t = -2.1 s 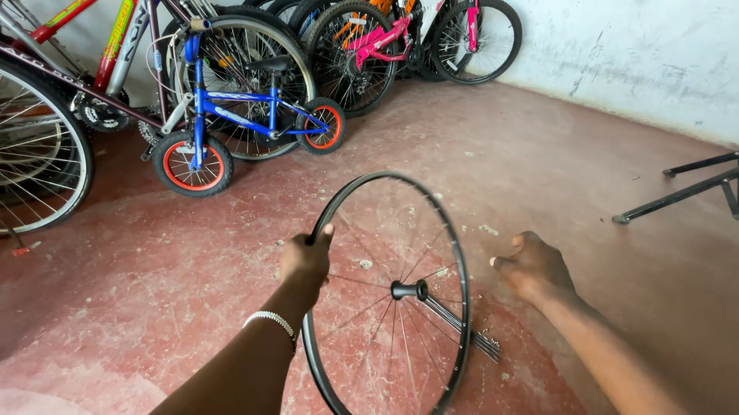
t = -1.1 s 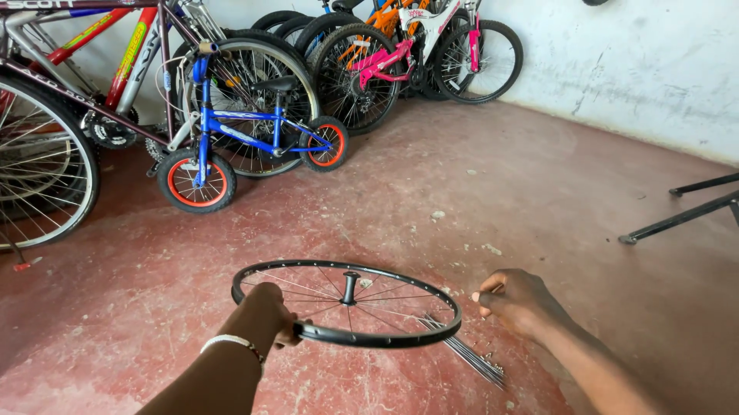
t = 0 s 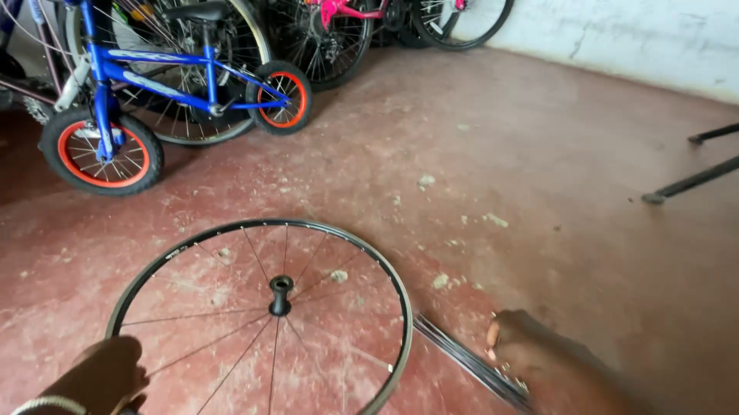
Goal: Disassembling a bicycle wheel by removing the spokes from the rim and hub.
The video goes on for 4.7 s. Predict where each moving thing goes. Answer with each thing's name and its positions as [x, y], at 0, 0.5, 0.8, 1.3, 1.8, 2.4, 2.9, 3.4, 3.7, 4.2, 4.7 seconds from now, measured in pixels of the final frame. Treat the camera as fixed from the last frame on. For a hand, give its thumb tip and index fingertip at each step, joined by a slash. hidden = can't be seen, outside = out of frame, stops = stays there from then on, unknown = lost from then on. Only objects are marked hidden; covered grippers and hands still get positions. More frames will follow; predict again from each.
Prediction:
black bicycle wheel rim with hub and spokes: [273, 314] [282, 298] [295, 287] [298, 306] [317, 318] stops
bunch of loose metal spokes: [471, 362] [471, 362] [466, 313] [469, 334] [454, 334] [439, 341] [434, 342] [434, 340] [437, 339] [442, 341] [423, 342]
left hand: [185, 321]/[194, 337] [191, 351]/[198, 368] [191, 354]/[197, 372] [198, 315]/[197, 340] [242, 313]/[238, 332] [416, 316]/[418, 312] [414, 319]/[419, 317] [415, 321]/[419, 318] [416, 321]/[421, 318] [423, 320]/[429, 318] [412, 318]/[421, 323]
right hand: [497, 368]/[495, 363] [480, 355]/[487, 348] [485, 338]/[484, 326] [481, 341]/[476, 339] [450, 324]/[444, 326] [429, 335]/[424, 337] [430, 339]/[426, 338] [429, 340]/[425, 339] [431, 340]/[427, 338] [433, 341]/[431, 344] [495, 349]/[497, 346]

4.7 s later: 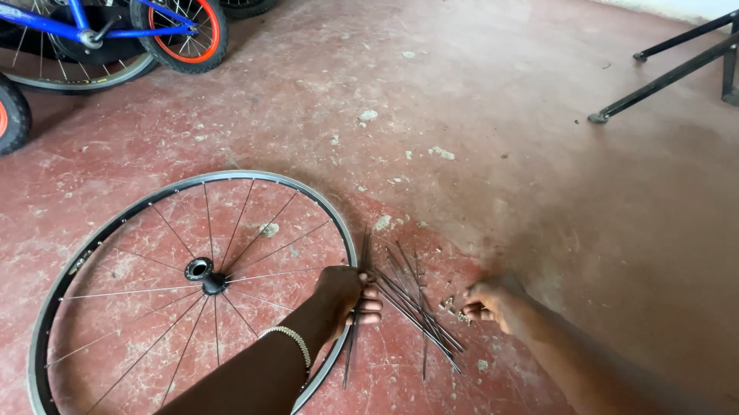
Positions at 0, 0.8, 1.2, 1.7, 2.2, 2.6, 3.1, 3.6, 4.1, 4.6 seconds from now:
bunch of loose metal spokes: [358, 305] [366, 312] [361, 309] [361, 310] [359, 311] [359, 309] [358, 312] [353, 317] [344, 323] [344, 313]
left hand: [363, 275]/[375, 279] [375, 281]/[375, 286] [371, 286]/[372, 285] [373, 285]/[375, 288] [372, 282]/[369, 289] [374, 279]/[372, 292] [372, 288]/[376, 290] [368, 291]/[371, 292] [363, 297]/[364, 293] [368, 286]/[357, 289]
right hand: [467, 298]/[468, 294] [451, 316]/[448, 317] [469, 294]/[466, 294] [458, 309]/[455, 310] [459, 307]/[459, 306] [462, 293]/[469, 295] [452, 306]/[452, 300] [462, 294]/[460, 287] [450, 279]/[454, 290] [359, 268]/[364, 281]

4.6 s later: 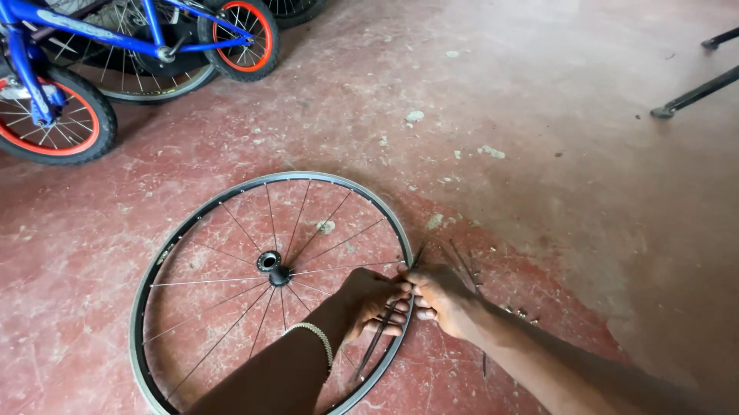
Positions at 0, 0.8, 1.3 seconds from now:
black bicycle wheel rim with hub and spokes: [275, 285] [268, 294] [280, 306]
bunch of loose metal spokes: [388, 314] [447, 324] [457, 311]
left hand: [412, 288]/[399, 290] [297, 276]/[274, 262] [302, 289]/[300, 286]
right hand: [404, 270]/[409, 282] [427, 296]/[426, 319] [444, 278]/[448, 261]

